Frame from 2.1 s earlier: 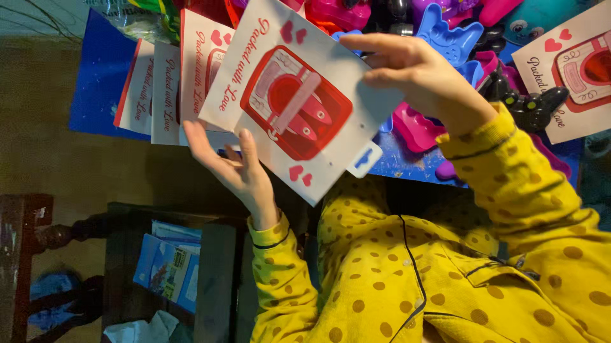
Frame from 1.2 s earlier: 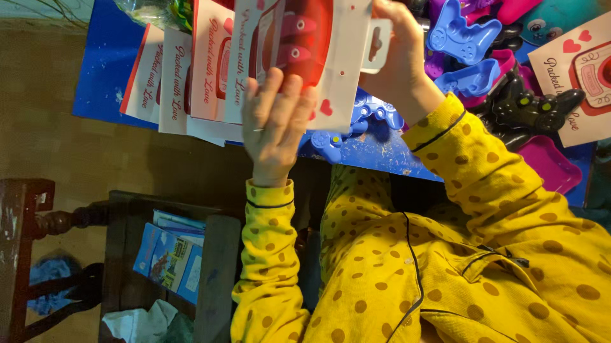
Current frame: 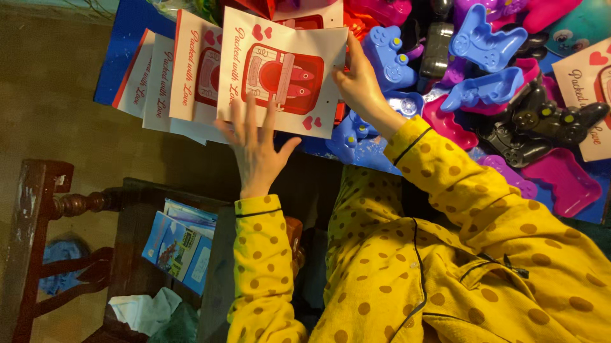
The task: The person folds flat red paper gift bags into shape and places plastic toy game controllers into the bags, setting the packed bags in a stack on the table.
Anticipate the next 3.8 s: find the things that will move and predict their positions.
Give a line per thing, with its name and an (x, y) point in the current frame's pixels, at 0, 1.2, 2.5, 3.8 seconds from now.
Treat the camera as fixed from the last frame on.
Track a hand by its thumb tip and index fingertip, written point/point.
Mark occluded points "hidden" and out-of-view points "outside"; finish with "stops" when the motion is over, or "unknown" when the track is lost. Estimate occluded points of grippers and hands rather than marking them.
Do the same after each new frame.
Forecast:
Packed with Love paper gift bag: (281, 78) (270, 49) (246, 46) (232, 49)
Packed with Love paper gift bag: (310, 17) (310, 17) (302, 7) (324, 12)
left hand: (285, 132)/(265, 99) (234, 86)/(202, 92) (260, 66)/(196, 68) (294, 96)/(255, 41)
right hand: (329, 62)/(335, 10) (314, 53)/(321, 4) (342, 58)/(318, 13) outside

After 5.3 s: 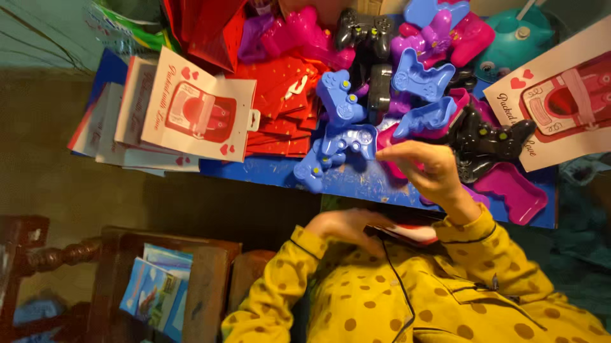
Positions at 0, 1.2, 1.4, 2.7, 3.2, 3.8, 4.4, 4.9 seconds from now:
Packed with Love paper gift bag: (406, 232) (398, 194) (385, 198) (398, 196) (455, 176) (408, 174) (352, 231) (347, 274)
left hand: (381, 260)/(393, 243) (384, 187)/(389, 190) (377, 181)/(384, 186) (378, 183)/(388, 175) (398, 197)/(399, 188) (385, 200)/(396, 171) (258, 238)/(273, 209) (289, 282)/(309, 254)
right hand: (395, 158)/(380, 151) (421, 187)/(413, 175) (405, 176)/(395, 164) (417, 190)/(417, 174) (437, 232)/(427, 224) (408, 192)/(386, 206) (415, 253)/(374, 239) (326, 178)/(309, 160)

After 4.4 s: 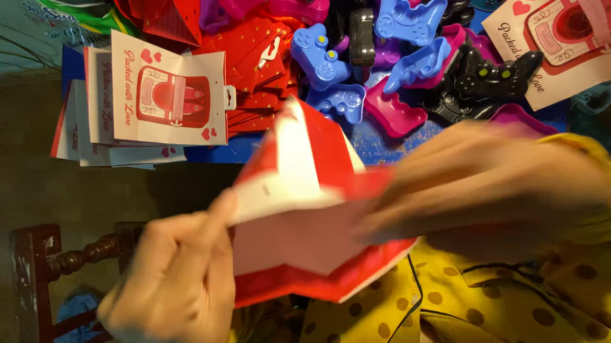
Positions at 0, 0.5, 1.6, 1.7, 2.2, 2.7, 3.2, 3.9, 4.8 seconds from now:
Packed with Love paper gift bag: (305, 210) (324, 247) (335, 198) (345, 189) (363, 196) (371, 188) (351, 205) (351, 205) (349, 210)
blue toy game controller: (301, 122) (301, 122) (430, 97) (465, 121) (428, 131) (441, 40) (413, 51) (407, 70) (401, 103)
left hand: (225, 225)/(232, 195) (274, 260)/(288, 230) (293, 147)/(296, 130) (308, 134)/(310, 116) (340, 155)/(340, 128) (355, 187)/(346, 139) (370, 120)/(362, 99) (270, 131)/(252, 131) (299, 172)/(297, 157)
right hand: (385, 220)/(342, 211) (312, 146)/(291, 131) (424, 134)/(413, 54) (473, 154)/(448, 64) (429, 137)/(405, 74) (455, 56)/(423, 36) (415, 77)/(411, 53) (388, 99)/(409, 61) (418, 121)/(386, 64)

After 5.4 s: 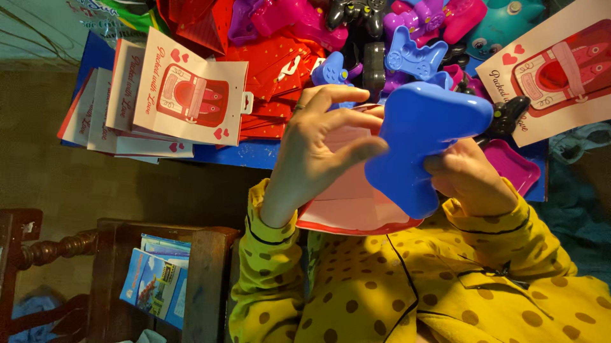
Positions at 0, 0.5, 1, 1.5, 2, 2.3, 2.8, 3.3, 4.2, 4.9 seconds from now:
Packed with Love paper gift bag: (353, 186) (346, 187) (345, 183) (336, 168) (366, 160) (382, 183) (351, 170) (334, 166) (341, 209) (343, 179)
blue toy game controller: (425, 138) (420, 140) (413, 140) (400, 145) (350, 178) (339, 171) (318, 157) (333, 159) (336, 191) (340, 172)
left hand: (379, 141)/(377, 121) (367, 146)/(364, 136) (361, 154)/(357, 141) (279, 137)/(254, 124) (322, 149)/(315, 150) (355, 154)/(348, 155) (294, 137)/(290, 139) (277, 141)/(275, 127) (347, 156)/(355, 148) (346, 124)/(357, 110)
right hand: (437, 157)/(395, 111) (417, 161)/(384, 109) (417, 163)/(377, 112) (394, 181)/(376, 110) (377, 192)/(368, 160) (360, 187)/(355, 166) (360, 176)/(352, 158) (398, 155)/(386, 126) (370, 148)/(368, 143) (389, 205)/(398, 129)

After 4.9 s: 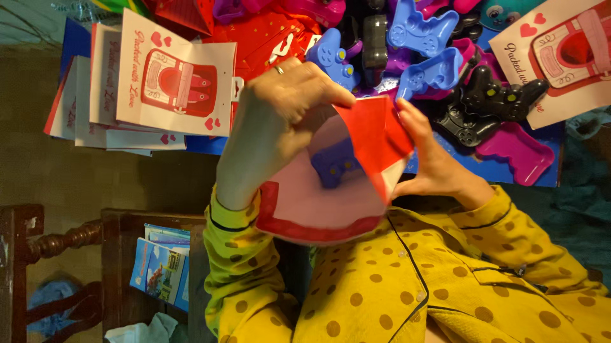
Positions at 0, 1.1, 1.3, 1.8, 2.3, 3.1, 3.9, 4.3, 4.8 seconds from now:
Packed with Love paper gift bag: (339, 171) (345, 164) (346, 165) (338, 153) (335, 161) (348, 165) (350, 140) (354, 127) (378, 127)
left hand: (339, 115)/(350, 100) (367, 134)/(370, 127) (382, 139)/(393, 129) (397, 163)/(399, 154) (383, 166)/(394, 153) (358, 157)/(349, 155) (307, 188)/(335, 102) (321, 124)/(351, 85) (371, 157)/(390, 95)
right hand: (389, 193)/(399, 113) (391, 151)/(402, 107) (391, 149)/(399, 110) (394, 150)/(398, 112) (393, 147)/(390, 118) (403, 140)/(400, 127) (405, 140)/(416, 139) (393, 130)/(410, 134) (390, 139)/(402, 140)

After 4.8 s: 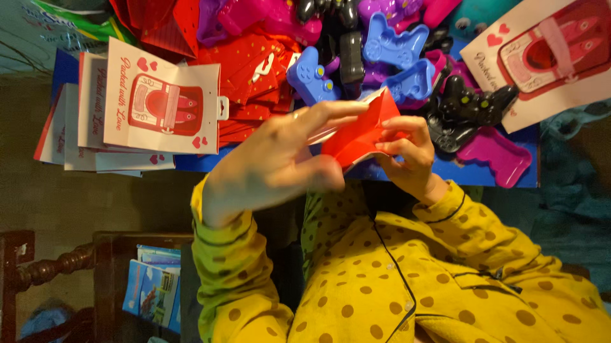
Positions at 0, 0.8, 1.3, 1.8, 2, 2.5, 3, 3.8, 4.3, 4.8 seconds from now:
Packed with Love paper gift bag: (355, 135) (395, 126) (386, 148) (384, 150) (345, 117) (210, 78) (190, 69) (183, 68) (184, 68) (189, 64)
flat red dotted gift bag: hidden hidden hidden hidden hidden (246, 45) (246, 45) (246, 45) (206, 51) (217, 26)
left hand: (344, 164)/(358, 105) (328, 210)/(251, 87) (340, 147)/(332, 128) (339, 157)/(351, 136) (295, 138)/(307, 115) (212, 118)/(212, 87) (217, 112)/(195, 80) (215, 90)/(187, 70) (221, 89)/(204, 71) (230, 86)/(203, 69)
right hand: (371, 147)/(382, 147) (412, 117)/(410, 104) (406, 134)/(403, 109) (401, 135)/(393, 115) (403, 111)/(402, 84) (355, 121)/(345, 114) (346, 139)/(337, 132) (234, 63)/(214, 42) (231, 53)/(228, 44) (280, 7)/(259, 1)

